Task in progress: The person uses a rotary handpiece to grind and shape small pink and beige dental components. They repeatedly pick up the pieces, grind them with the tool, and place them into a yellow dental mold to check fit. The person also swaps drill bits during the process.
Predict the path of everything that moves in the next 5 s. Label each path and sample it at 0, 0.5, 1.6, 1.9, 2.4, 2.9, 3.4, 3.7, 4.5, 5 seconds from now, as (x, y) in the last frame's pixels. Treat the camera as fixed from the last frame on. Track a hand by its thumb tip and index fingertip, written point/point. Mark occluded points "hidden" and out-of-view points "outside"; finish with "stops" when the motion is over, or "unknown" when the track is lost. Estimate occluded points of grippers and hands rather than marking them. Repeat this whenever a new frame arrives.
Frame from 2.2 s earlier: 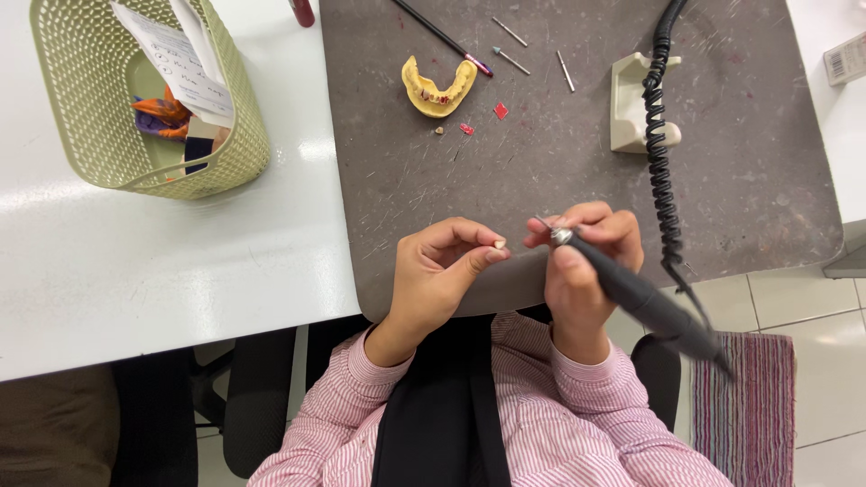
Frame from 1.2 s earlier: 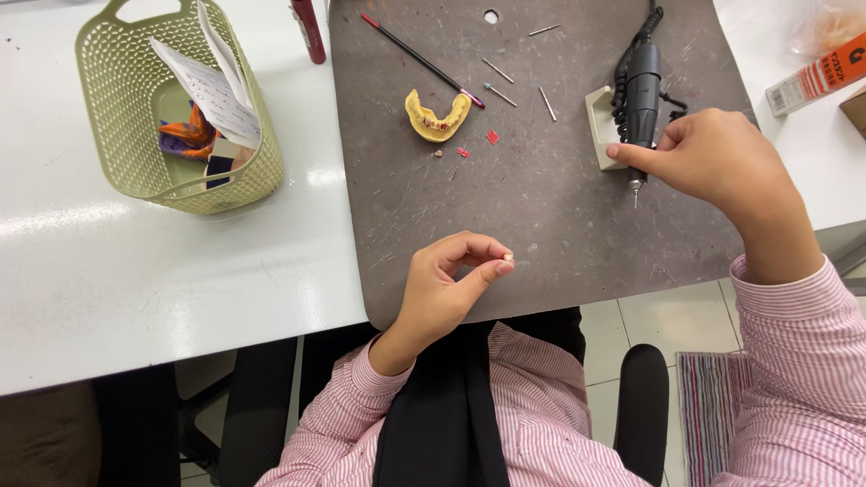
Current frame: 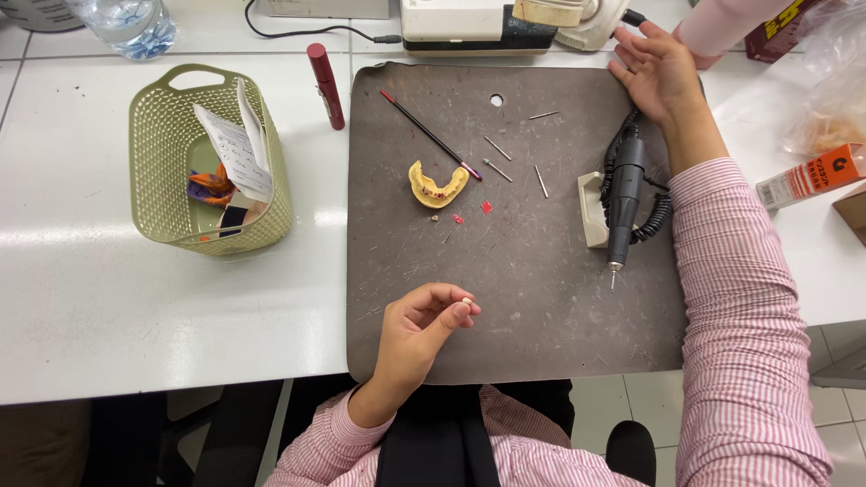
small beige dental crown: (467, 302) (468, 307) (446, 320) (441, 316) (445, 195) (441, 197) (440, 195) (436, 188) stops
small beige dental crown: (434, 218) (434, 218) (434, 218) (434, 218) (434, 218) (434, 218) (434, 218) (434, 218) (450, 197) (455, 214)
left hand: (463, 308)/(469, 301) (463, 308)/(472, 308) (442, 331)/(441, 319) (437, 321)/(432, 312) (387, 219)/(395, 205) (442, 219)/(401, 122) (438, 214)/(410, 139) (437, 209)/(412, 140) (437, 208)/(416, 148) (436, 217)/(451, 213)
right hand: (639, 38)/(639, 19) (681, 9)/(678, 14) (462, 332)/(447, 318) (457, 330)/(442, 314) (452, 202)/(451, 187) (448, 201)/(445, 187) (449, 200)/(442, 188) (451, 209)/(440, 191) (455, 202)/(454, 190) (459, 222)/(460, 207)

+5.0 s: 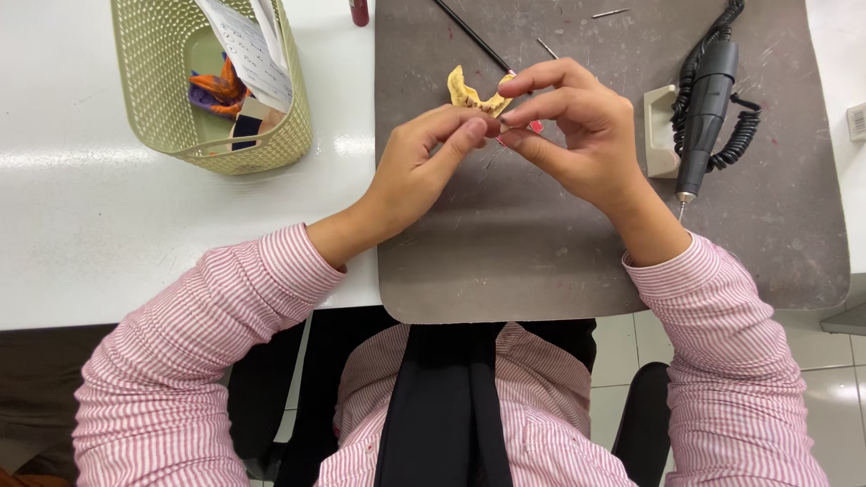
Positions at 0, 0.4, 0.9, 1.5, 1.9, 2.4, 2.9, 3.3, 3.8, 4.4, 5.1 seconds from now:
small beige dental crown: (502, 127) (495, 139) (491, 138) (485, 137) (486, 108) (480, 115) (487, 109) stops
left hand: (480, 129)/(496, 126) (488, 152)/(498, 140) (485, 152)/(494, 138) (470, 138)/(498, 135) (466, 133)/(474, 101) (490, 133)/(451, 44) (491, 127)/(457, 69) (490, 126)/(458, 76) (492, 128)/(456, 81) (487, 139)/(452, 87) (487, 134)/(454, 92)
right hand: (506, 138)/(510, 118) (499, 153)/(504, 133) (500, 144)/(506, 113) (494, 148)/(494, 128) (497, 121)/(497, 110) (487, 113)/(484, 102) (498, 112)/(490, 103) (499, 117)/(495, 109) (502, 124)/(500, 95) (496, 134)/(495, 108) (502, 129)/(502, 91)

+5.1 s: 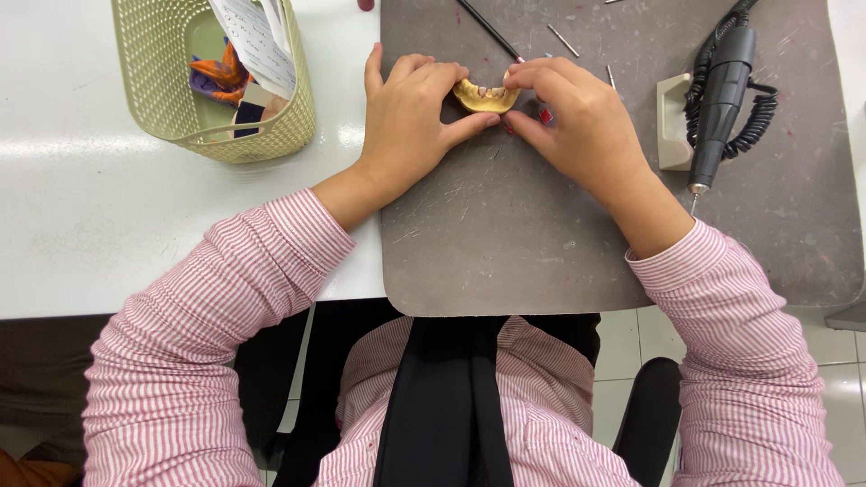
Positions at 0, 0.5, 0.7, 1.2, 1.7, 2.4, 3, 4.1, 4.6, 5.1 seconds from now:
yellow dental mold: (486, 99) (491, 119) (493, 137) (488, 138) (485, 141) (482, 127) (447, 83) (440, 126) stops
small beige dental crown: (482, 91) (482, 118) (484, 142) (480, 150) (479, 151) (473, 148) hidden hidden hidden hidden
small beige dental crown: (498, 92) (508, 113) (510, 138) (506, 145) (505, 142) (498, 137) hidden hidden hidden hidden
left hand: (494, 122)/(462, 77) (475, 155)/(470, 90) (473, 173)/(477, 103) (475, 186)/(472, 115) (476, 199)/(468, 133) (478, 178)/(473, 104) (442, 119)/(432, 94) (641, 348)/(597, 321) outside/(713, 483) outside/(599, 4)
right hand: (510, 116)/(512, 76) (511, 140)/(524, 94) (507, 157)/(526, 115) (507, 171)/(521, 123) (509, 176)/(519, 118) (508, 155)/(507, 111) (538, 109)/(552, 89) outside unknown

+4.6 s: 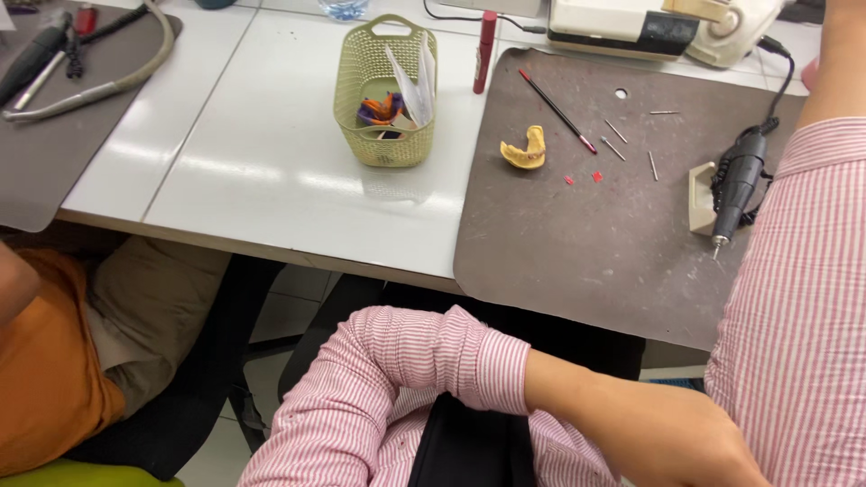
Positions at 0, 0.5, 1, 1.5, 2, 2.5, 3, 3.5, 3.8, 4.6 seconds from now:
black rotary handpiece: (739, 184) (739, 184) (739, 184) (739, 184) (739, 184) (740, 170) (812, 136) (840, 60) (795, 55) (770, 66)
yellow dental mold: (525, 154) (525, 154) (525, 154) (525, 154) (525, 154) (539, 135) (542, 132) (538, 131) (526, 143) (526, 143)
small beige dental crown: hidden hidden hidden hidden hidden hidden (532, 138) (533, 129) (562, 145) hidden
left hand: outside (619, 30)/(647, 83) (562, 146)/(639, 194) unknown

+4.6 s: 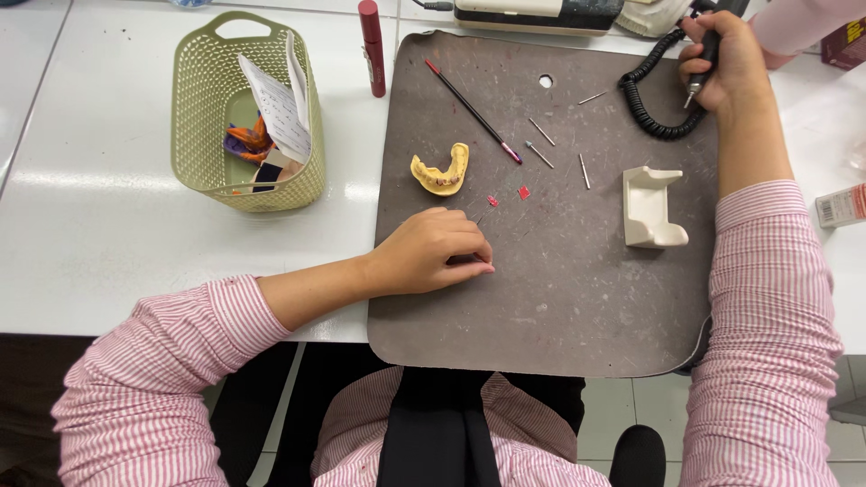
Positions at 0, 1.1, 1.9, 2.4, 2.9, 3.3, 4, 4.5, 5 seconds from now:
black rotary handpiece: (709, 47) (670, 401) (590, 381) (588, 381) (592, 379) stops
left hand: (490, 273)/(482, 263) (511, 316)/(510, 312) (519, 325)/(514, 320) stops
right hand: (704, 15)/(706, 14) (614, 359)/(624, 319) (523, 351)/(565, 344) (523, 358)/(562, 347) (523, 348)/(561, 339) (522, 351)/(560, 342) (526, 351)/(561, 341) (532, 347)/(568, 338) (524, 349)/(563, 340)

